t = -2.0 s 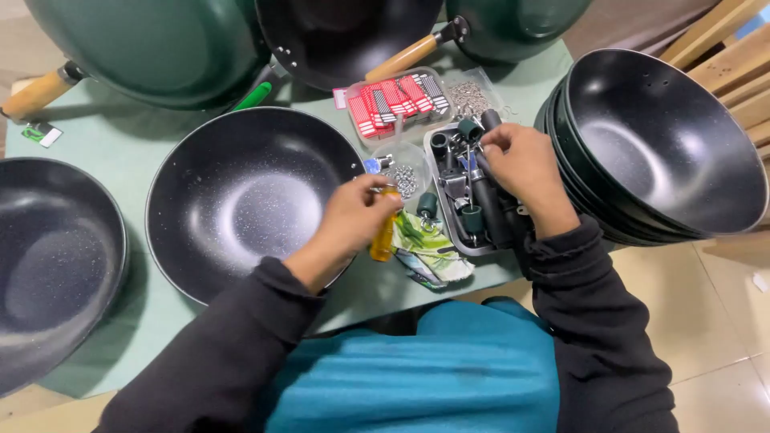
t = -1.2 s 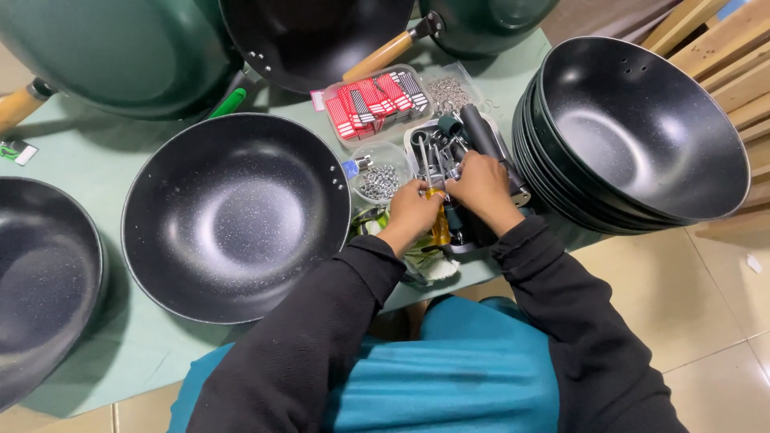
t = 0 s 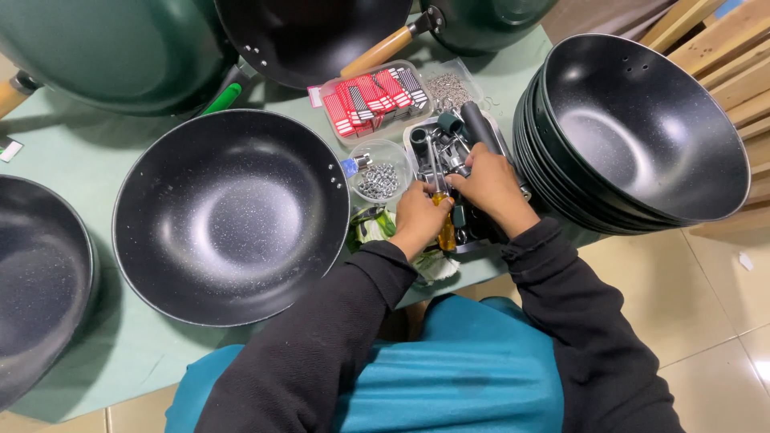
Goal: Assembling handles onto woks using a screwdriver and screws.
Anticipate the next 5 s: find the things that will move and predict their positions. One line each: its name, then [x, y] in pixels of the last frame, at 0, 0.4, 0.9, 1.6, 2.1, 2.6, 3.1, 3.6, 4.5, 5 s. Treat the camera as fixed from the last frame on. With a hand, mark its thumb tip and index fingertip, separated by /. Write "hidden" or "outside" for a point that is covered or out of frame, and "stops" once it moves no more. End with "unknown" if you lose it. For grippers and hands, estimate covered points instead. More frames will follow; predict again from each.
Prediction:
black wok handle: [479, 224] [479, 224] [479, 224] [411, 173] [378, 150] [385, 129] [368, 48] [365, 146] [372, 146] [387, 142]
left hand: [453, 202]/[435, 194] [449, 206]/[429, 189] [441, 215]/[418, 187] [426, 228]/[416, 210] [375, 185]/[373, 162] [333, 158]/[334, 139] [345, 178]/[341, 158] [356, 201]/[345, 158] [361, 188]/[353, 159] [363, 187]/[358, 169]
right hand: [452, 179]/[471, 167] [463, 162]/[470, 150] [459, 136]/[466, 129] [389, 146]/[410, 99] [360, 163]/[368, 143] [374, 130]/[382, 108] [371, 79]/[370, 63] [353, 170]/[359, 156] [354, 171]/[362, 163] [370, 165]/[371, 156]

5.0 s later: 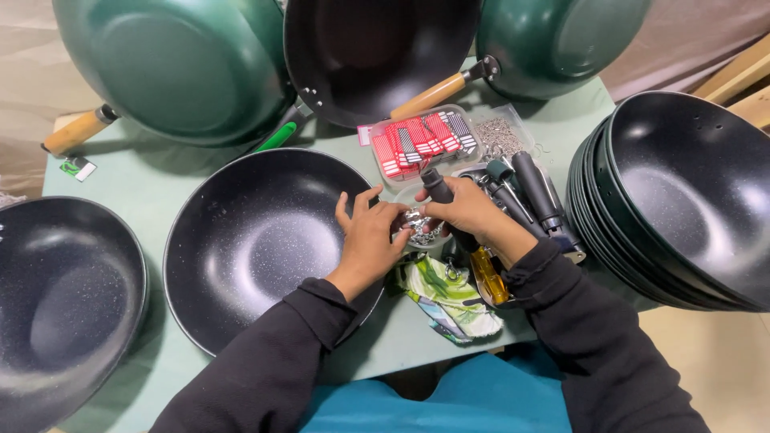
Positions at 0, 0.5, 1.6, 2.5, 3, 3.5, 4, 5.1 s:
black wok handle: [443, 196] [441, 195] [433, 200] [439, 198] [440, 198] [437, 198] [454, 166] [446, 177]
left hand: [408, 231]/[405, 213] [418, 232]/[408, 212] [400, 218]/[405, 190] [411, 231]/[408, 210] [410, 233]/[407, 203] [410, 233]/[406, 210] stops
right hand: [419, 212]/[420, 202] [421, 214]/[421, 205] [407, 213]/[412, 203] [414, 211]/[417, 200] [417, 215]/[418, 202] [415, 214]/[417, 199] [429, 170]/[439, 150] [453, 163]/[444, 137]

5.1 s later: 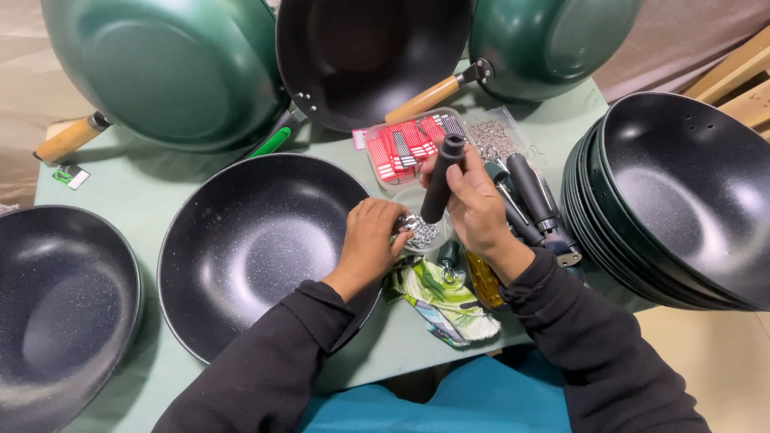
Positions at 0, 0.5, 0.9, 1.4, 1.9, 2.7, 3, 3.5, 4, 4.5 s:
black wok handle: [442, 180] [431, 191] [432, 197] [431, 191] [425, 184] [435, 176] [433, 184] [429, 190] [431, 188] [429, 181]
right hand: [449, 166]/[439, 141] [405, 205]/[409, 174] [404, 201]/[407, 186] [403, 202]/[409, 191] [407, 196]/[422, 155] [438, 170]/[441, 136] [450, 166]/[434, 149] [411, 197]/[422, 164] [409, 194]/[420, 170] [413, 193]/[415, 152]

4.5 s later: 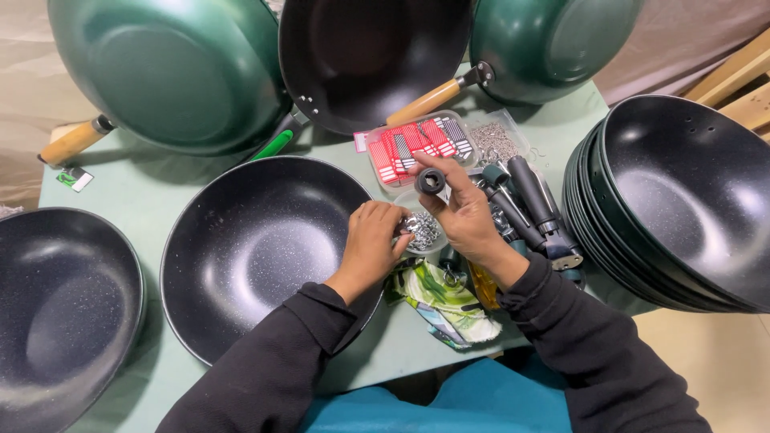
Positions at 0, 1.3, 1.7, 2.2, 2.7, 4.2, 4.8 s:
black wok handle: [431, 182] [451, 197] [444, 213] [441, 220] [439, 220] [431, 220] [426, 222]
right hand: [414, 194]/[416, 154] [441, 201]/[416, 184] [431, 219]/[427, 200] [434, 223]/[428, 211] [430, 223]/[425, 211] [427, 234]/[430, 218] [422, 235]/[425, 217]

